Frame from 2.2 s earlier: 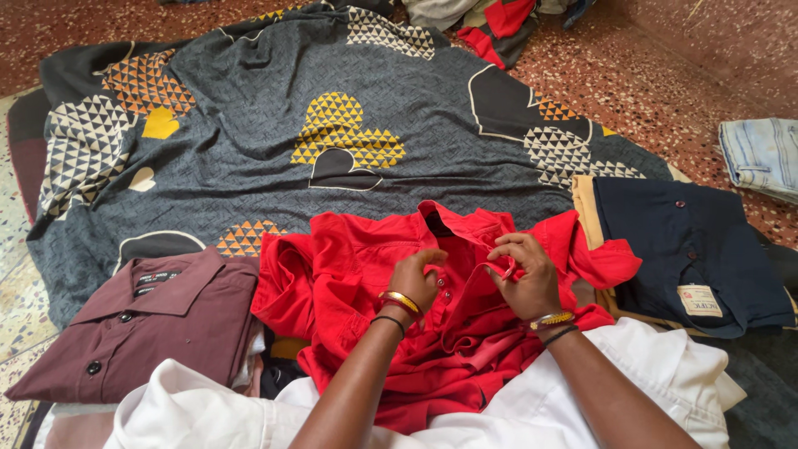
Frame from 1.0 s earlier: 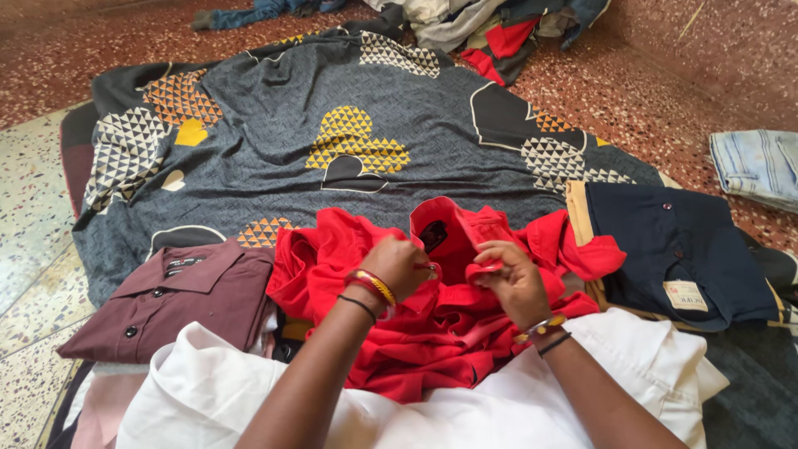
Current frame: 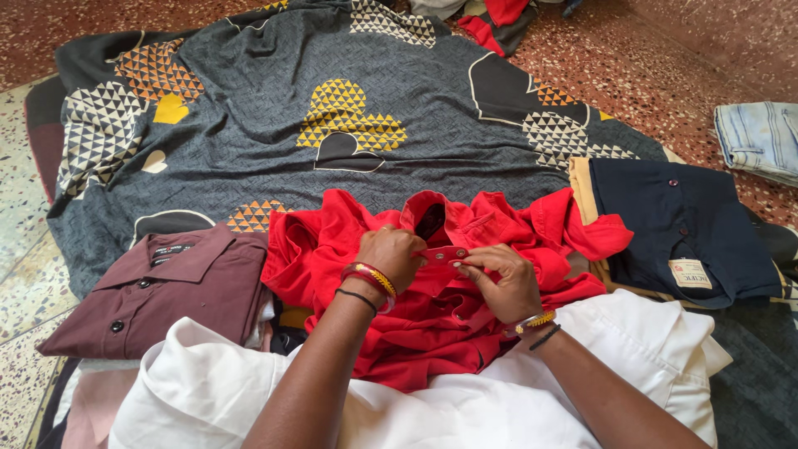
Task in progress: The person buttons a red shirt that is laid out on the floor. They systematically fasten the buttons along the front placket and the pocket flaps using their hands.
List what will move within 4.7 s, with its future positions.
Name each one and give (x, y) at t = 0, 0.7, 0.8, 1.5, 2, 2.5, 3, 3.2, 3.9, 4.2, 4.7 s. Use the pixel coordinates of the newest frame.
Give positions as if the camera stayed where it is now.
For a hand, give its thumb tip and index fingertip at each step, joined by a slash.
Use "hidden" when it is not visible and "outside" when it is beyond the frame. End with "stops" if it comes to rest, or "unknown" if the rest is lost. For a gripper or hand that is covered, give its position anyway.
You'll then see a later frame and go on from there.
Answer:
left hand: (424, 262)/(422, 257) (435, 256)/(438, 247) (438, 259)/(441, 248) (442, 268)/(449, 260) (450, 276)/(448, 265) (444, 268)/(448, 260) (461, 294)/(462, 263) (460, 293)/(458, 265) (463, 292)/(456, 268) (459, 298)/(459, 273) (427, 269)/(435, 260)
right hand: (462, 269)/(464, 261) (461, 269)/(465, 257) (460, 271)/(459, 258) (459, 273)/(463, 263) (458, 276)/(457, 253) (456, 276)/(455, 257) (461, 281)/(456, 267) (460, 280)/(455, 266) (468, 280)/(456, 267) (458, 283)/(458, 269) (458, 285)/(457, 259)

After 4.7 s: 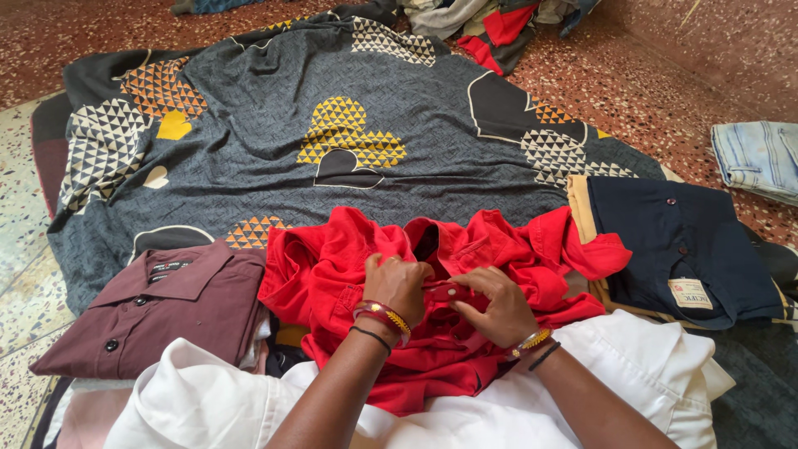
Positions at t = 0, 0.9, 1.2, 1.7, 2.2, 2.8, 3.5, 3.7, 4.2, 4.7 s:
left hand: (423, 288)/(431, 278) (442, 283)/(438, 284) (441, 290)/(442, 286) (435, 296)/(439, 300) (440, 289)/(445, 282) (445, 297)/(447, 273) (463, 301)/(457, 279) (460, 300)/(456, 278) (462, 301)/(457, 276) (434, 305)/(422, 245)
right hand: (453, 305)/(452, 278) (454, 295)/(455, 284) (453, 300)/(454, 289) (454, 305)/(448, 283) (455, 292)/(457, 279) (462, 288)/(459, 274) (464, 295)/(456, 277) (466, 296)/(456, 277) (463, 295)/(455, 280) (464, 282)/(461, 269)

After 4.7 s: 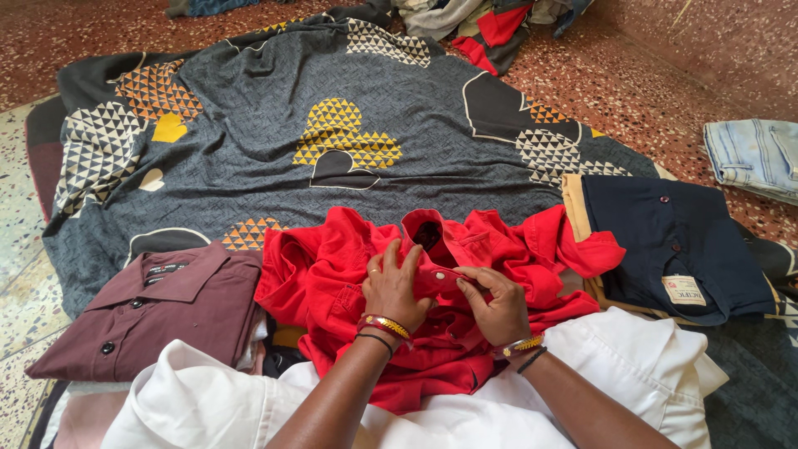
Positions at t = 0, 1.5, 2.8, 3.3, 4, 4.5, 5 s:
red button-up shirt: (425, 298) (426, 294) (426, 288) (415, 295) (415, 295) (413, 296) (409, 297)
left hand: (430, 305)/(418, 246) (394, 249)/(393, 265) (406, 249)/(392, 226) (398, 261)/(398, 262) (384, 256)/(372, 247) (371, 229)/(361, 214) (439, 263)/(440, 248)
right hand: (460, 282)/(458, 269) (479, 275)/(482, 244) (580, 233)/(627, 209) (476, 310)/(467, 310) (467, 316)/(463, 302) (458, 334)/(458, 315) (469, 294)/(461, 274)

